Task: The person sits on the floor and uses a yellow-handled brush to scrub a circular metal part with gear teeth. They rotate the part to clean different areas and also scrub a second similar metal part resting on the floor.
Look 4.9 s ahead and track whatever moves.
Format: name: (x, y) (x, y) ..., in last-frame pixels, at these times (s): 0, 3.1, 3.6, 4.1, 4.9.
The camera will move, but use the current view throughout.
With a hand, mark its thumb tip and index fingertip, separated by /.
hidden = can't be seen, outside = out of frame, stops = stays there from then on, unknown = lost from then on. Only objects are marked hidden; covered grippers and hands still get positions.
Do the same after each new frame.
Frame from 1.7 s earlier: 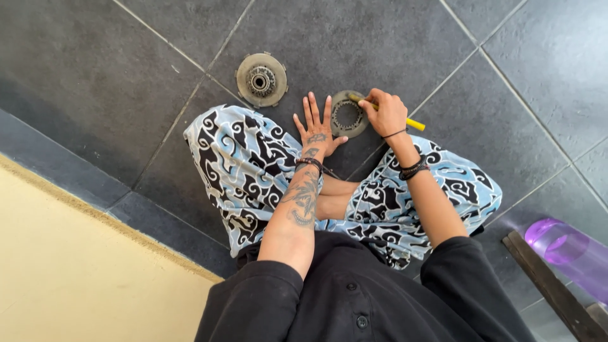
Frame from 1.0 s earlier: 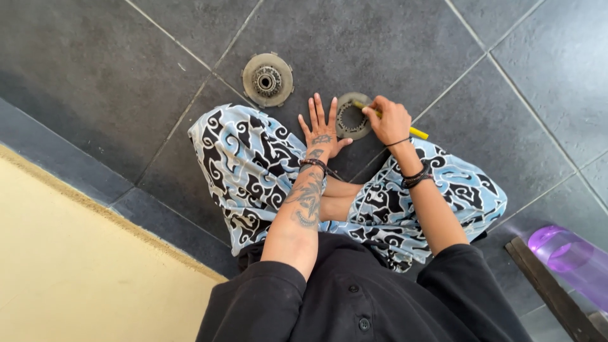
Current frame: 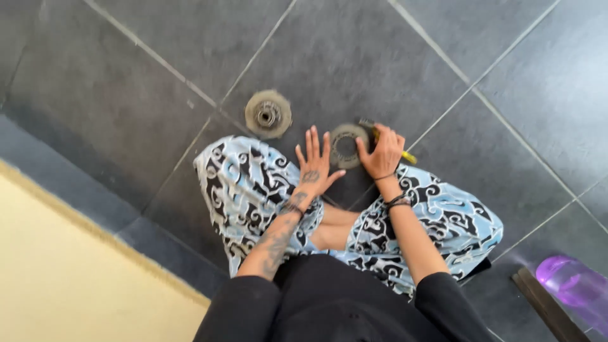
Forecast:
toothed metal ring plate: (348, 146) (348, 146) (348, 146) (348, 146) (364, 154)
yellow-handled brush: (388, 142) (394, 136) (395, 137) (400, 137) (394, 149)
right hand: (358, 138)/(375, 124) (370, 130)/(379, 125) (372, 131)/(380, 126) (377, 131)/(385, 126) (369, 146)/(384, 139)

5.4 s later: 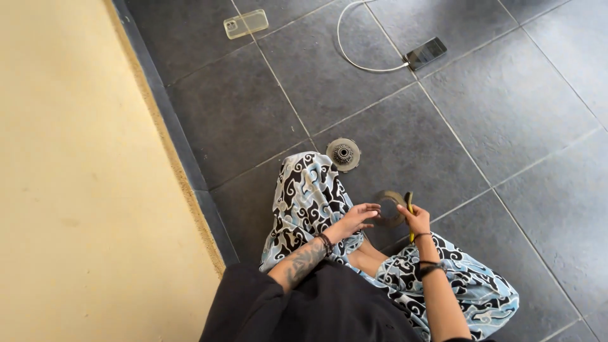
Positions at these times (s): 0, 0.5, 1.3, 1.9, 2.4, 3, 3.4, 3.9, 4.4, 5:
toothed metal ring plate: (389, 208) (380, 221) (364, 220) (368, 224) (350, 217) (355, 223) (370, 244) (375, 239) (371, 244) (369, 240)
yellow-handled brush: (410, 216) (403, 231) (396, 229) (402, 233) (391, 220) (386, 224) (400, 246) (391, 248) (397, 251) (378, 256)
left hand: (378, 213)/(379, 204) (378, 216)/(373, 207) (366, 207)/(358, 217) (370, 212)/(365, 206) (336, 191)/(361, 197) (355, 203)/(371, 204) (377, 232)/(393, 225) (379, 231)/(397, 227) (375, 235)/(391, 228) (370, 235)/(388, 227)
right hand: (396, 205)/(402, 211) (387, 219)/(393, 225) (372, 220)/(388, 231) (375, 222)/(391, 233) (375, 206)/(384, 208) (380, 212)/(382, 217) (392, 237)/(394, 242) (385, 244)/(388, 248) (389, 243)/(392, 244) (364, 251)/(374, 249)

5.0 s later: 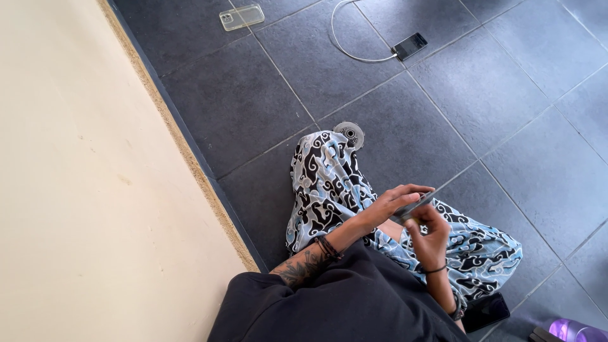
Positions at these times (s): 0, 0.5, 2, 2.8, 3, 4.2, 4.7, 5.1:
toothed metal ring plate: (414, 205) (406, 205) (390, 194) (388, 191) (393, 198) (390, 193) stops
yellow-handled brush: (420, 222) (425, 211) (395, 222) stops
left hand: (419, 198)/(433, 190) (412, 192)/(429, 184) (396, 176)/(412, 165) (393, 174)/(409, 162) (399, 180)/(414, 167) (392, 177)/(409, 163) stops
right hand: (407, 218)/(413, 217) (409, 210)/(417, 209) (379, 221)/(389, 219) stops

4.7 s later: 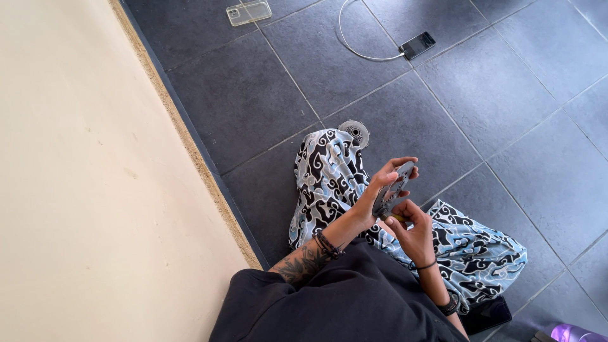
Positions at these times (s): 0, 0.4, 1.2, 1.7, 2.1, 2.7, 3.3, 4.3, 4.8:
toothed metal ring plate: (393, 189) (394, 189) (394, 188) (400, 206) (400, 212) (407, 209) (401, 202) (387, 194) (386, 193)
yellow-handled brush: (401, 219) (401, 219) (401, 218) (411, 234) (512, 324) (477, 288) (425, 244) (413, 236) (399, 241)
left hand: (395, 173)/(414, 158) (398, 174)/(415, 159) (398, 174)/(414, 157) (396, 191)/(422, 179) (389, 190)/(419, 185) (403, 186)/(424, 181) (395, 180)/(415, 174) (374, 172)/(399, 164) (371, 171)/(400, 165)
right hand: (384, 215)/(392, 215) (384, 215)/(392, 215) (384, 215)/(392, 215) (399, 229)/(405, 228) (507, 304)/(511, 316) (469, 279)/(483, 281) (409, 233)/(410, 228) (392, 224)/(396, 220) (381, 231)/(386, 226)

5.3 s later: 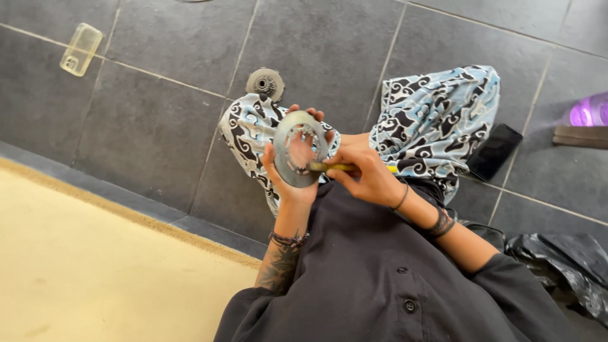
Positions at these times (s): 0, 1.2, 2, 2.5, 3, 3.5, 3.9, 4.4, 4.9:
toothed metal ring plate: (300, 149) (306, 147) (305, 147) (311, 154) (311, 150) (315, 150) (318, 150) (319, 150) (313, 151)
yellow-handled brush: (352, 168) (331, 181) (330, 176) (336, 154) (331, 172) (332, 184) (333, 186) (338, 172) (336, 160)
left hand: (267, 142)/(293, 108) (278, 133)/(306, 103) (278, 133)/(308, 104) (283, 136)/(311, 108) (283, 132)/(313, 108) (292, 131)/(323, 109) (296, 132)/(327, 109) (297, 131)/(326, 110) (288, 131)/(319, 108)
right hand: (328, 176)/(327, 168) (318, 180)/(320, 178) (316, 177)/(319, 171) (320, 157)/(319, 150) (311, 171)/(314, 164) (319, 183)/(320, 178) (322, 186)/(323, 179) (323, 175)/(324, 169) (321, 160)/(321, 152)

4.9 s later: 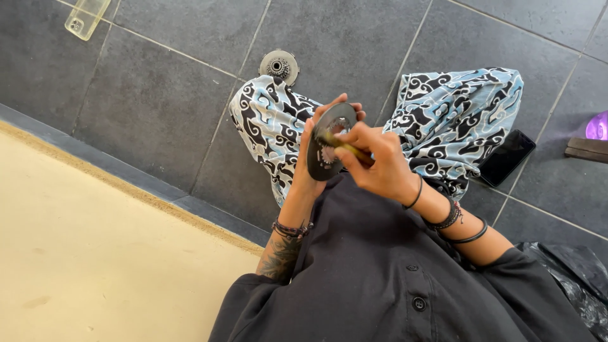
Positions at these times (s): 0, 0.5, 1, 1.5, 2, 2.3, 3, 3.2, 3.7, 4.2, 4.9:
toothed metal ring plate: (332, 142) (328, 140) (308, 136) (309, 139) (312, 139) (314, 141) (330, 141) (331, 140) (334, 142) (340, 145) (333, 141)
yellow-handled brush: (355, 152) (341, 155) (349, 174) (367, 146) (365, 146) (364, 141) (378, 126) (379, 120) (382, 125) (383, 126) (387, 123)
left hand: (308, 117)/(341, 97) (301, 113)/(335, 97) (267, 125)/(309, 92) (272, 132)/(313, 93) (277, 133)/(318, 93) (280, 134)/(320, 94) (302, 139)/(339, 102) (303, 138)/(341, 102) (312, 141)/(343, 103) (322, 142)/(356, 111) (317, 139)/(351, 107)
right hand: (339, 151)/(340, 143) (327, 156)/(330, 151) (340, 176)/(340, 169) (354, 151)/(356, 143) (352, 144)/(355, 138) (353, 138)/(356, 132) (365, 122)/(367, 116) (364, 119)/(368, 114) (367, 121)/(368, 115) (369, 120)/(369, 115) (372, 118)/(370, 113)

